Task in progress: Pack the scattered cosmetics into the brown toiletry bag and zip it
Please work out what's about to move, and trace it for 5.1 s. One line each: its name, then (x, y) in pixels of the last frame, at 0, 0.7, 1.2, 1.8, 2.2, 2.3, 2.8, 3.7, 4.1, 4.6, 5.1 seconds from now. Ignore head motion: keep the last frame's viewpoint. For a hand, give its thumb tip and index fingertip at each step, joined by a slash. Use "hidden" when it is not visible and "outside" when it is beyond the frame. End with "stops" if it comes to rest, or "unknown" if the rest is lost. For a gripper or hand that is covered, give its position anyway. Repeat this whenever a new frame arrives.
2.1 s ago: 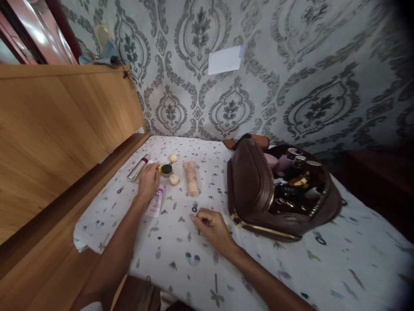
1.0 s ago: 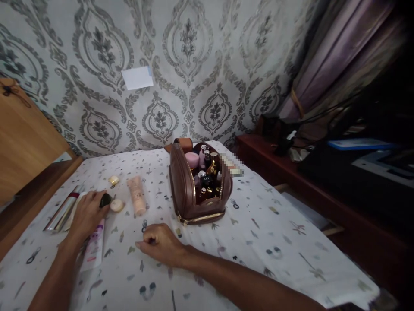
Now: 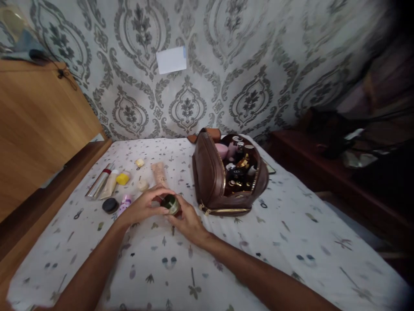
green jar with dark lid: (170, 204) (176, 206) (260, 142) (223, 152) (219, 161) hidden hidden hidden hidden hidden hidden
left hand: (169, 209)/(176, 195) (164, 194)/(170, 186) (203, 189)/(228, 181) (201, 191)/(223, 183) (196, 193)/(223, 183) (195, 193)/(223, 182) (195, 193)/(224, 182) (193, 193)/(223, 182) (198, 192)/(225, 180) (169, 187)/(177, 181) (126, 177)/(127, 172)
right hand: (165, 214)/(165, 198) (170, 223)/(170, 194) (251, 152)/(250, 133) (223, 159)/(218, 148) (222, 163)/(217, 155) (222, 163)/(218, 158) (219, 165)/(216, 162) (229, 149)/(229, 153) (231, 153)/(234, 160) (183, 199)/(200, 215) (159, 192)/(170, 203)

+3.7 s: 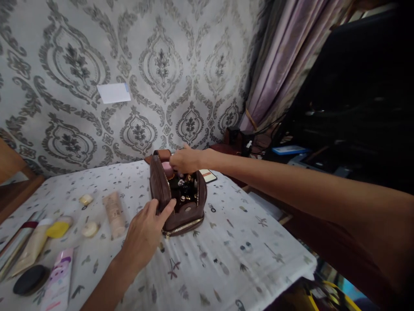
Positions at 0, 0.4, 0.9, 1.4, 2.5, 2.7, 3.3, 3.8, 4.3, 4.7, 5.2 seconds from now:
small jar with yellow lid: (59, 228) (59, 228) (59, 228) hidden (73, 218) (99, 226) (117, 232) (115, 230) (131, 213) (130, 215) (124, 222)
left hand: (148, 220)/(173, 200) (152, 218)/(174, 198) (119, 222)/(129, 211) (61, 224)/(63, 217) (74, 219)/(69, 213) (95, 226)/(96, 216) (114, 230)/(118, 222) (117, 232)/(121, 222) (114, 224)/(116, 212) (107, 230)/(115, 221) (122, 232)/(124, 220)
right hand: (174, 168)/(176, 171) (171, 173)/(176, 179) (129, 233)/(149, 244) (108, 231)/(124, 240) (113, 239)/(119, 245) (108, 246)/(111, 224) (107, 249)/(110, 228) (113, 243)/(113, 230) (121, 219)/(129, 216) (120, 222)/(131, 215) (116, 232)/(122, 218)

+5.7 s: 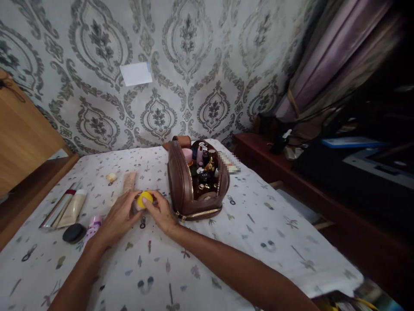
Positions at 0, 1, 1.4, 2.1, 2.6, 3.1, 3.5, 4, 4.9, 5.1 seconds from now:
small jar with yellow lid: (144, 200) (143, 199) (142, 199) (137, 196) (132, 197) (145, 168) (164, 153) (192, 146) (192, 158) (192, 159)
left hand: (142, 209)/(142, 193) (142, 206)/(141, 192) (142, 209)/(139, 192) (145, 211)/(145, 195) (144, 211)/(144, 203) (145, 212)/(145, 199) (146, 212)/(146, 202) (147, 212)/(148, 206) stops
right hand: (142, 200)/(143, 195) (144, 196)/(144, 197) (144, 197)/(145, 195) (135, 199)/(137, 188) (127, 205)/(127, 188) (141, 166)/(143, 160) (161, 147)/(162, 146) (192, 148)/(188, 142) (195, 166)/(189, 159) (195, 164)/(189, 159)

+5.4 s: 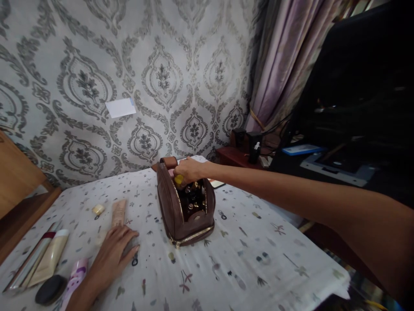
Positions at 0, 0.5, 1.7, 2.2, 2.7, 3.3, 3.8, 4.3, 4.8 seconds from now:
tiny jar with pale gold lid: (98, 210) (98, 210) (98, 210) (98, 210) (93, 211) (118, 221) (121, 227) (117, 231) (117, 230)
peach cosmetic tube: (118, 214) (118, 214) (118, 214) (118, 214) (109, 226) stops
left hand: (138, 244)/(139, 236) (138, 245)/(139, 237) (120, 230)/(113, 224) (88, 221)/(89, 211) (94, 217)/(95, 207) (119, 227)/(117, 216) (121, 232)/(120, 221) (116, 237)/(117, 222) (122, 234)/(118, 220)
right hand: (182, 186)/(178, 180) (178, 175)/(177, 173) (135, 247)/(129, 245) (118, 251)/(116, 235) (115, 249)/(108, 248) (122, 223)/(119, 218) (122, 224)/(120, 216) (111, 238)/(117, 224) (115, 231)/(118, 225)

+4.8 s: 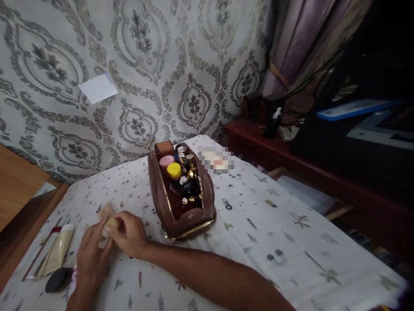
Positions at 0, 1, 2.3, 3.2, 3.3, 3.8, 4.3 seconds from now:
tiny jar with pale gold lid: (111, 226) (109, 223) (120, 224) (120, 225) stops
left hand: (113, 233)/(110, 217) (111, 230)/(105, 215) (78, 235)/(82, 222) (33, 270)/(28, 266) (33, 271)/(28, 266) (27, 268)/(28, 266) unknown
right hand: (105, 230)/(109, 223) (110, 224)/(111, 217) (119, 227)/(123, 215) (120, 227)/(123, 215) (120, 227)/(123, 215) (119, 229)/(123, 219) (120, 231)/(122, 222)

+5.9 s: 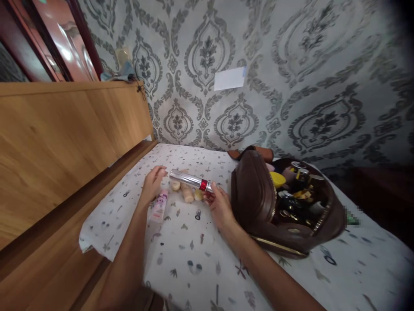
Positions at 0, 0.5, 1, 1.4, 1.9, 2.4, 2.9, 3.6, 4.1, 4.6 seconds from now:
silver bottle with red band: (191, 181) (185, 189) (178, 197) (176, 199) (190, 197) stops
beige tube with white cap: (152, 177) (152, 177) (151, 178) (151, 176) (185, 188) (203, 210) (196, 224) (223, 229) (378, 208) (312, 187)
left hand: (162, 170)/(166, 170) (150, 180)/(147, 178) (153, 183)/(147, 181) (147, 176)/(147, 178) (174, 185)/(176, 184) (184, 190)/(185, 191) (192, 188)/(183, 182) (195, 188)/(185, 183) (241, 210)/(246, 197) (254, 238)/(277, 228)
right hand: (212, 181)/(208, 187) (195, 194)/(197, 191) (188, 210)/(185, 203) (183, 212)/(181, 208) (196, 195)/(198, 185) (216, 209)/(214, 208) (205, 211)/(204, 215) (224, 224)/(222, 215) outside/(413, 197) (317, 181)/(314, 173)

